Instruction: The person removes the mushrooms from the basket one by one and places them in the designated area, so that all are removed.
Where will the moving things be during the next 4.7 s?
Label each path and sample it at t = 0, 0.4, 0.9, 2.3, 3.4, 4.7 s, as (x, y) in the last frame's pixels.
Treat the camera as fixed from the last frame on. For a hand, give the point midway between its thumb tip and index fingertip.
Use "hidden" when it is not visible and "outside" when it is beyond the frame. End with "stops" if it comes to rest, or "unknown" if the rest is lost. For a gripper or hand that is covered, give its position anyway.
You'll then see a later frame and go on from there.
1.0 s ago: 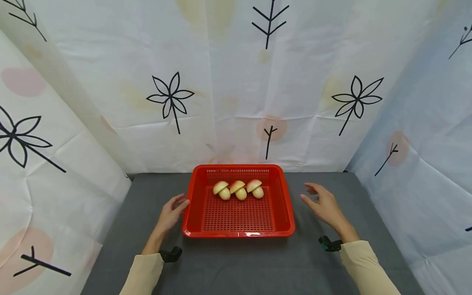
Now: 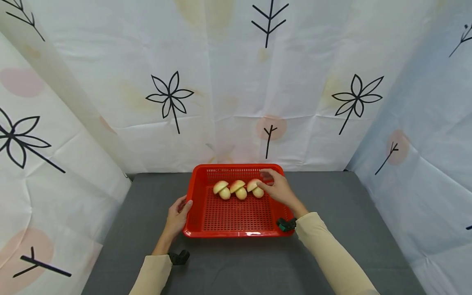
cream toy mushroom with reddish cap: (255, 188) (255, 188) (256, 187) (257, 182) (281, 171) (308, 188)
right hand: (258, 177) (250, 181) (252, 187) (254, 182) (279, 170) (309, 187)

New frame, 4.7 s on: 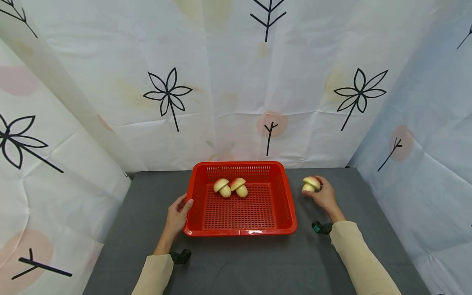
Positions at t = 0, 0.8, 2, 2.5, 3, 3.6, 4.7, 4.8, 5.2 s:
right hand: (310, 185) (313, 191) (312, 183) (303, 175) (294, 172) (275, 177) (243, 185) (241, 185) (236, 186)

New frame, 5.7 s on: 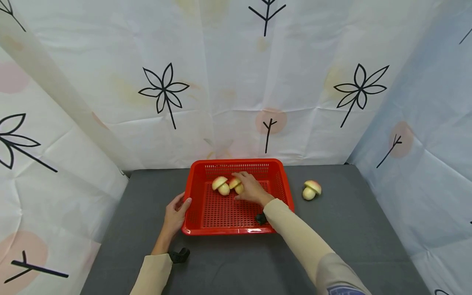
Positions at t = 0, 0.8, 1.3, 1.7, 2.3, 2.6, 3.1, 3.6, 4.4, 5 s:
cream toy mushroom with reddish cap: (237, 185) (237, 187) (238, 187) (241, 181) (257, 174) (272, 170) (301, 170) (326, 176) (334, 188) (334, 188)
right hand: (232, 187) (235, 189) (236, 188) (238, 182) (256, 175) (271, 171) (301, 171) (326, 177) (335, 190) (335, 190)

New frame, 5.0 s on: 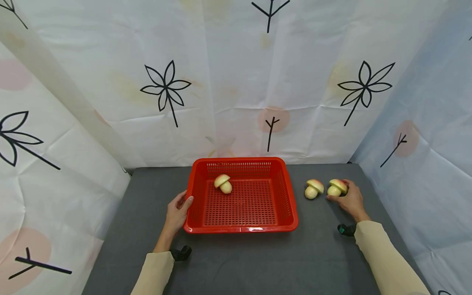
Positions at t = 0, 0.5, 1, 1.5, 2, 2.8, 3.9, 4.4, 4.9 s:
right hand: (338, 189) (338, 190) (337, 190) (337, 186) (330, 178) (310, 173) (284, 172) (273, 173) (261, 175)

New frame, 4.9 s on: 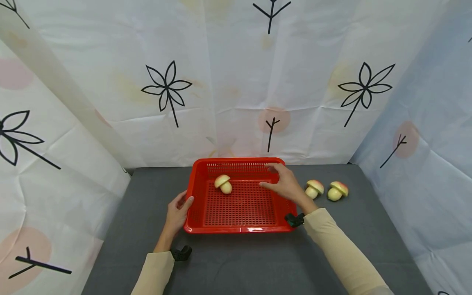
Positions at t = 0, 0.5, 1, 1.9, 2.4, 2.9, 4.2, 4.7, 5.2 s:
right hand: (261, 176) (249, 180) (239, 184) (225, 188) (221, 186) (217, 184) (220, 187) (219, 185) (222, 182)

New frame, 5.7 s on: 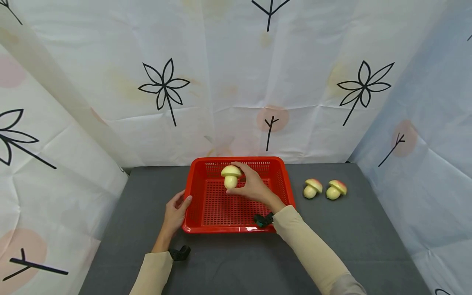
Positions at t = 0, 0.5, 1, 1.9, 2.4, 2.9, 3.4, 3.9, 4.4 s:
cream toy mushroom with reddish cap: (231, 176) (243, 174) (255, 173) (289, 168) (303, 169) (318, 170) (332, 171) (344, 176) (355, 181)
right hand: (227, 178) (239, 176) (253, 174) (287, 168) (302, 169) (317, 169) (332, 171) (345, 174) (356, 180)

